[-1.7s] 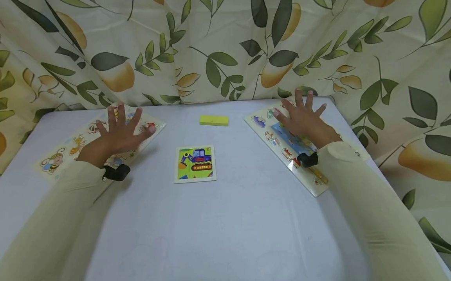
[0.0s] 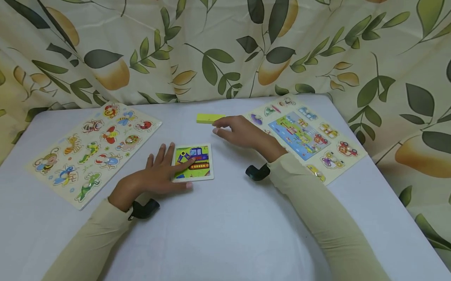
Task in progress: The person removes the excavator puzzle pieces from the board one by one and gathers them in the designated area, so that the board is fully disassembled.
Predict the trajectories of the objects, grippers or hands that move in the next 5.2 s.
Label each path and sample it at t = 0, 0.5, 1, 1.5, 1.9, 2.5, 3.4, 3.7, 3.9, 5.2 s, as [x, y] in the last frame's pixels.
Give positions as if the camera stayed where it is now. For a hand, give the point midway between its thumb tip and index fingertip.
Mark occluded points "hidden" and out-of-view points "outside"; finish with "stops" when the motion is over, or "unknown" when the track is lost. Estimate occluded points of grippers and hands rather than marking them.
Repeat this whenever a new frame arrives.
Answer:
right hand: [222, 127] [201, 140] [190, 146] [187, 148] [188, 148] [188, 152] [189, 153] [188, 153] [189, 154] [188, 147]

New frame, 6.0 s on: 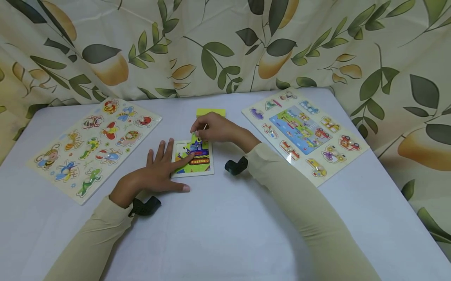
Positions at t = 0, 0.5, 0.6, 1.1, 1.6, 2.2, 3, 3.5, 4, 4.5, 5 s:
green puzzle piece with excavator arm joint: [197, 140] [210, 138] [213, 138] [219, 142] stops
right hand: [203, 134] [217, 132] [219, 132] [225, 136] [226, 138] [222, 134] [199, 141] [196, 145] stops

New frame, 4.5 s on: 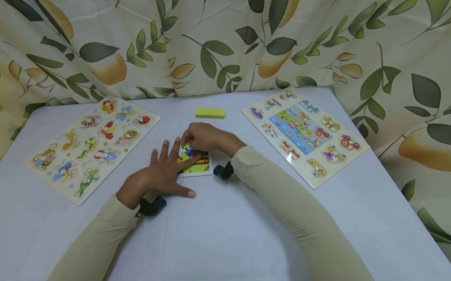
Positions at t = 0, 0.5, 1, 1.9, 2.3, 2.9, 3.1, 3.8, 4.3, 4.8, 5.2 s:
green puzzle piece with blue cab window: [190, 148] [190, 147] [189, 146] [191, 145] [190, 145] [191, 143] [193, 140] [207, 142] [221, 136] [230, 139] [233, 141]
right hand: [196, 145] [196, 144] [195, 144] [196, 142] [195, 139] [196, 137] [198, 134] [212, 136] [227, 130] [236, 134] [239, 136]

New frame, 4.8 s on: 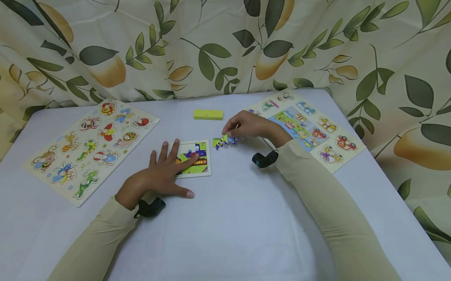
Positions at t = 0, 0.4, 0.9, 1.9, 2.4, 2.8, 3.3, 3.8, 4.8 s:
right hand: [234, 135] [237, 137] [237, 137] [238, 138] [237, 138] [236, 134] [227, 133] [212, 140] [207, 149]

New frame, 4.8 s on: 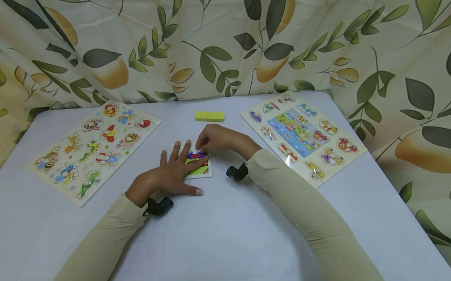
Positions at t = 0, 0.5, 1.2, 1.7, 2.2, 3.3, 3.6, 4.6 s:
green puzzle piece with dark blue cab edge: [204, 151] [203, 153] [203, 153] [203, 152] [203, 149] [202, 148] [207, 146] [226, 143]
right hand: [208, 150] [207, 152] [207, 150] [206, 149] [207, 145] [207, 143] [211, 142] [231, 137]

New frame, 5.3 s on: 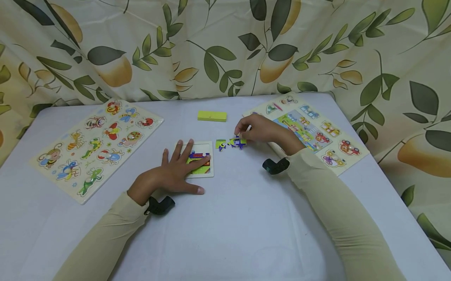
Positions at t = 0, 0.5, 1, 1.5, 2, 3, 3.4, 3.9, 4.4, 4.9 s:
right hand: [246, 136] [253, 136] [253, 137] [253, 137] [254, 137] [253, 138] [253, 136] [248, 135] [242, 133] [222, 135]

